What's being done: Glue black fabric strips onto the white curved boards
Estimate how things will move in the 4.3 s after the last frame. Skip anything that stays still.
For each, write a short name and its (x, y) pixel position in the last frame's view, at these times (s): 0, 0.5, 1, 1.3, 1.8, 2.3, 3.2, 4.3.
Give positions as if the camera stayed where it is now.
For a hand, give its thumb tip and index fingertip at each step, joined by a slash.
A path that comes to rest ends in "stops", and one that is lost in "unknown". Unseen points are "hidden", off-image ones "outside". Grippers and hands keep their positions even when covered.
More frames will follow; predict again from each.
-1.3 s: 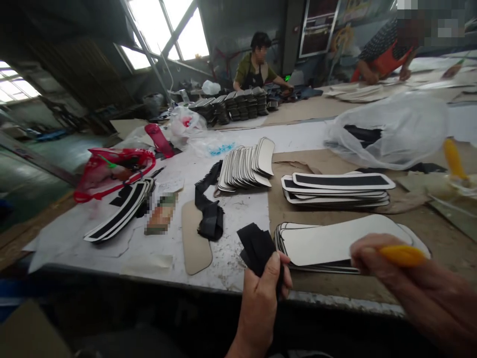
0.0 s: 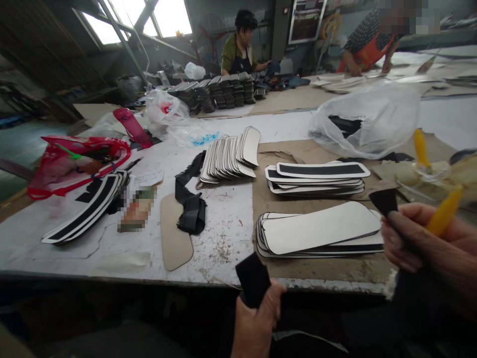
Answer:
yellow-handled glue brush: (328, 241) (295, 218) (286, 221) (289, 216) (283, 220) (285, 219) (296, 222) (354, 215)
bunch of black fabric strips: (253, 280) (247, 232) stops
white curved board: (322, 227) (322, 227) (314, 228) (315, 227) (316, 227) (319, 229) (318, 231) (312, 227)
black fabric strip: (320, 248) (314, 238) (315, 239) (310, 237) (311, 241) (311, 239) (307, 239) (304, 235)
left hand: (281, 279)/(281, 289) (269, 235)/(267, 242) (265, 235)/(263, 246) (265, 234)/(263, 247) (264, 228)/(265, 250) (270, 229)/(267, 246) (268, 228)/(265, 246) (271, 230)/(264, 252)

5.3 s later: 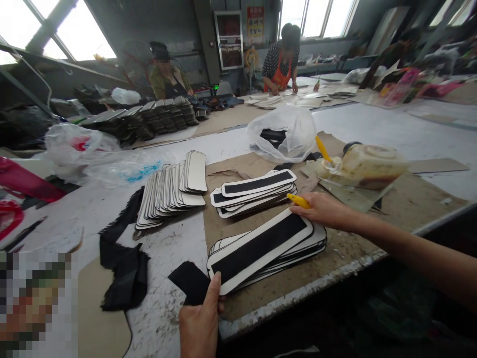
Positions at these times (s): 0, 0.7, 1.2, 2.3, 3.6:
yellow-handled glue brush: (304, 203) (315, 218) (314, 220) (345, 215) (321, 204)
bunch of black fabric strips: (192, 282) (200, 288) (196, 292) (188, 296) (202, 281)
white curved board: (261, 248) (267, 249) (270, 248) (271, 252) (274, 240)
black fabric strip: (261, 248) (270, 243) (269, 248) (271, 252) (274, 240)
stack of white curved boards: (274, 261) (274, 261) (274, 261) (272, 263) (277, 247)
left hand: (221, 271)/(222, 304) (225, 274)/(234, 311) (219, 277)/(213, 280) (225, 278)/(213, 283) (221, 267)/(226, 276)
right hand: (292, 207)/(297, 211) (304, 218)/(297, 209) (301, 222)/(298, 213) (318, 217)/(317, 219) (300, 208)/(309, 218)

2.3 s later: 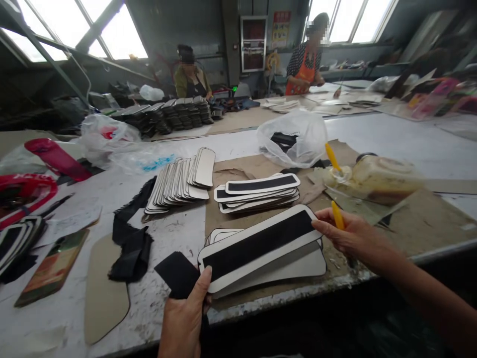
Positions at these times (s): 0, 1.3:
yellow-handled glue brush: (340, 223) (319, 210)
bunch of black fabric strips: (180, 275) (195, 266)
white curved board: (261, 249) (267, 238)
black fabric strip: (261, 249) (267, 238)
stack of white curved boards: (262, 261) (269, 247)
left hand: (215, 265)/(205, 269) (213, 256)/(217, 266)
right hand: (311, 221)/(312, 225) (296, 211)/(305, 223)

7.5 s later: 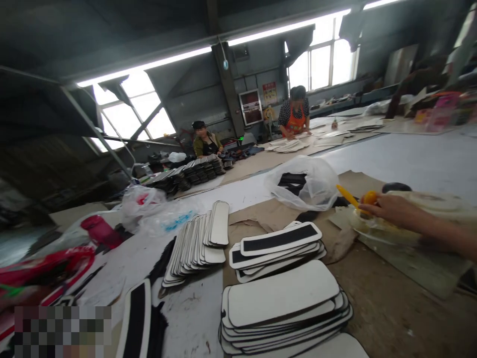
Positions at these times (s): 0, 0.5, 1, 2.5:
yellow-handled glue brush: (367, 202) (371, 248) (380, 328) outside
white curved board: (332, 349) outside outside outside

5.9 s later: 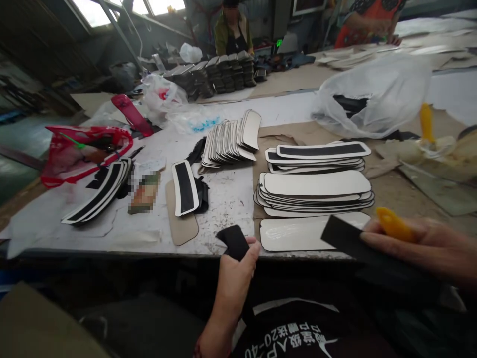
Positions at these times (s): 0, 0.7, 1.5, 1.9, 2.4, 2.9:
yellow-handled glue brush: (399, 229) (288, 223) (370, 222) (365, 219) (363, 220) (357, 223)
bunch of black fabric strips: (234, 242) (241, 228) (244, 226) (247, 226) stops
white curved board: (315, 234) (312, 227) (320, 225) (325, 225) stops
black fabric strip: (376, 256) (309, 241) (320, 238) (313, 235) stops
left hand: (258, 243)/(255, 244) (261, 234)/(260, 248) (266, 229)/(262, 250) (269, 227)/(264, 252) stops
right hand: (363, 231)/(369, 246) (280, 228)/(288, 234) (352, 227)/(365, 236) (351, 218)/(361, 224) (349, 220)/(356, 225) (351, 223)/(358, 227)

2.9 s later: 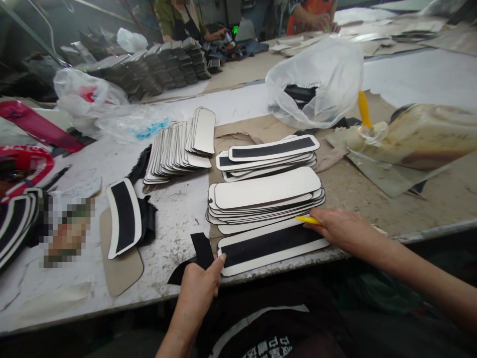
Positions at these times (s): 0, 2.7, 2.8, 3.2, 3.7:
yellow-handled glue brush: (315, 222) (452, 194) (448, 204) (321, 240) (347, 233)
bunch of black fabric strips: (198, 255) hidden (201, 260) (240, 254) (239, 255)
white curved board: (274, 245) hidden (303, 276) (324, 268) (322, 264)
black fabric strip: (274, 245) hidden (306, 270) (313, 264) (317, 262)
right hand: (309, 223)/(316, 225) (385, 189)/(386, 200) (395, 198)/(398, 200) (301, 243)/(320, 239) (326, 237)/(348, 235)

